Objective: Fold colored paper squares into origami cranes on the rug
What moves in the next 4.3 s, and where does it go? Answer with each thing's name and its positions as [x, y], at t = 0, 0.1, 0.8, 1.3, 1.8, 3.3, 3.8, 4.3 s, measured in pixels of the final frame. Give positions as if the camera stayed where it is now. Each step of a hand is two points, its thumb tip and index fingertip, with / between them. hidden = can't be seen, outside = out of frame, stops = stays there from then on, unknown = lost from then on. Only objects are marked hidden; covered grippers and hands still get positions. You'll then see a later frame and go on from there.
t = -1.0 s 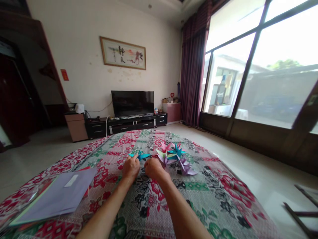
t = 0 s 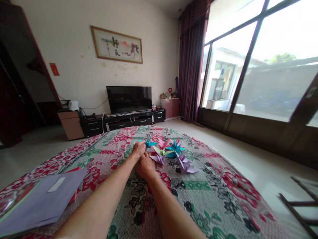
lavender origami crane: [158, 159] [158, 159] [161, 158] [168, 160] [172, 163] stops
plastic packet of colored paper squares: [44, 198] [44, 198] [44, 198] [44, 198] [44, 198] [39, 202] stops
left hand: [143, 145]/[146, 143] [144, 145]/[147, 142] [142, 149]/[145, 146] [142, 151]/[146, 149] [141, 152]/[145, 150] [82, 183]/[84, 175] [78, 184]/[84, 178] [92, 177]/[101, 168]
right hand: [139, 161]/[139, 154] [139, 160]/[139, 154] [144, 159]/[148, 150] [148, 154]/[147, 150] [146, 152]/[142, 151] [84, 181]/[83, 176] [79, 179]/[76, 176] [121, 161]/[125, 153]

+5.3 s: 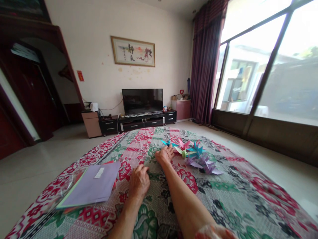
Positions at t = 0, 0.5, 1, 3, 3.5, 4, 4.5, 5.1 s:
plastic packet of colored paper squares: [92, 184] [92, 184] [92, 184] [87, 184] [85, 184] [80, 185] stops
light green paper square: hidden hidden hidden [113, 171] [111, 171] [104, 171] [104, 172] [108, 173]
left hand: [145, 172]/[149, 169] [145, 172]/[149, 169] [145, 172]/[149, 169] [106, 182]/[102, 177] [103, 182]/[101, 177] [95, 179]/[96, 182] [95, 179]/[95, 181] [98, 179]/[97, 179]
right hand: [160, 152]/[166, 147] [161, 152]/[169, 147] [161, 152]/[168, 147] [119, 175]/[114, 173] [114, 178]/[108, 177] [110, 176]/[109, 171] [108, 178]/[107, 176] [112, 175]/[110, 174]

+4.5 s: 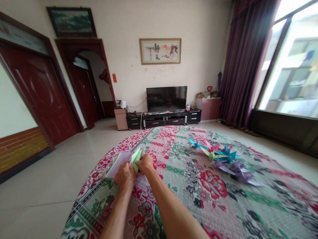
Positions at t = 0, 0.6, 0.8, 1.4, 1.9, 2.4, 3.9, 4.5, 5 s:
plastic packet of colored paper squares: [121, 165] [121, 165] [122, 164] [122, 165] [123, 165] [128, 164] [131, 167] stops
light green paper square: [136, 159] [139, 160] [140, 161] [142, 161] [143, 162] [156, 148] [172, 165] [181, 167] [179, 167]
left hand: [131, 163]/[130, 164] [133, 163]/[131, 163] [133, 164]/[132, 163] [134, 164]/[133, 165] [135, 165]/[134, 165] [143, 165]/[138, 164] [170, 176]/[171, 163] [174, 173]/[179, 173] [176, 173]/[176, 176]
right hand: [139, 164]/[138, 163] [143, 163]/[141, 162] [145, 162]/[143, 162] [148, 157]/[146, 158] [145, 161]/[145, 162] [161, 148]/[160, 147] [184, 167]/[186, 159] [198, 177]/[190, 163] [189, 175]/[185, 175]

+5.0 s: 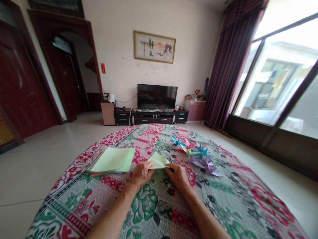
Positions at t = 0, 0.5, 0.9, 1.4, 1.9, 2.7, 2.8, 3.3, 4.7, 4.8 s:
light green paper square: [158, 161] [161, 162] [161, 162] [158, 154] [163, 160] stops
left hand: [155, 167]/[156, 170] [153, 163]/[154, 166] [153, 163]/[154, 164] [148, 155]/[147, 158] [150, 157]/[151, 156] [152, 168]/[160, 167] [153, 167]/[159, 166] [154, 161]/[154, 160] [155, 156]/[153, 158] [155, 155]/[152, 161]
right hand: [167, 168]/[164, 168] [169, 164]/[167, 167] [169, 164]/[168, 165] [174, 158]/[173, 154] [171, 160]/[169, 161] [178, 163]/[176, 154] [177, 165]/[171, 157] [170, 164]/[170, 168] [169, 163]/[167, 156] [169, 162]/[166, 159]

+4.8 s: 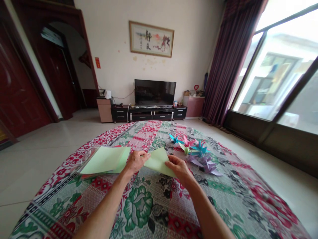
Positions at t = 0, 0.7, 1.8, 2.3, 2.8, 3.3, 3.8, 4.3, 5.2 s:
light green paper square: [160, 161] [160, 162] [160, 167] [161, 163] [163, 165] [166, 165] [164, 164] [158, 159] [156, 167]
left hand: [151, 154]/[148, 160] [150, 156]/[152, 154] [152, 162]/[147, 166] [150, 156]/[153, 153] [148, 159]/[154, 145] [157, 167]/[161, 164] [152, 167]/[159, 166] [153, 165]/[156, 166] [146, 166]/[148, 166]
right hand: [166, 162]/[163, 158] [166, 159]/[164, 156] [165, 163]/[162, 168] [171, 155]/[169, 159] [170, 159]/[169, 160] [169, 163]/[167, 161] [172, 156]/[171, 153] [161, 175]/[160, 170] [165, 169]/[165, 159]

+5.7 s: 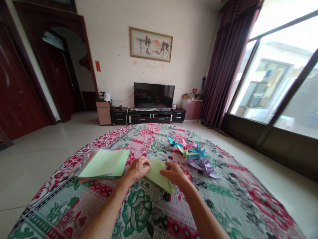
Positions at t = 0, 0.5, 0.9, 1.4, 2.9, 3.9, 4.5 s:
light green paper square: [159, 175] [160, 167] [162, 167] [164, 166] [163, 161] [160, 164] [156, 173]
left hand: [147, 167]/[150, 167] [149, 164]/[149, 166] [149, 162]/[148, 167] [149, 160]/[146, 162] [148, 154]/[146, 146] [153, 156]/[155, 149] [156, 158]/[156, 162]
right hand: [161, 172]/[158, 167] [164, 164]/[166, 170] [167, 162]/[168, 170] [168, 161]/[167, 167] [171, 159]/[167, 160] [167, 159]/[166, 166] [161, 164]/[163, 172]

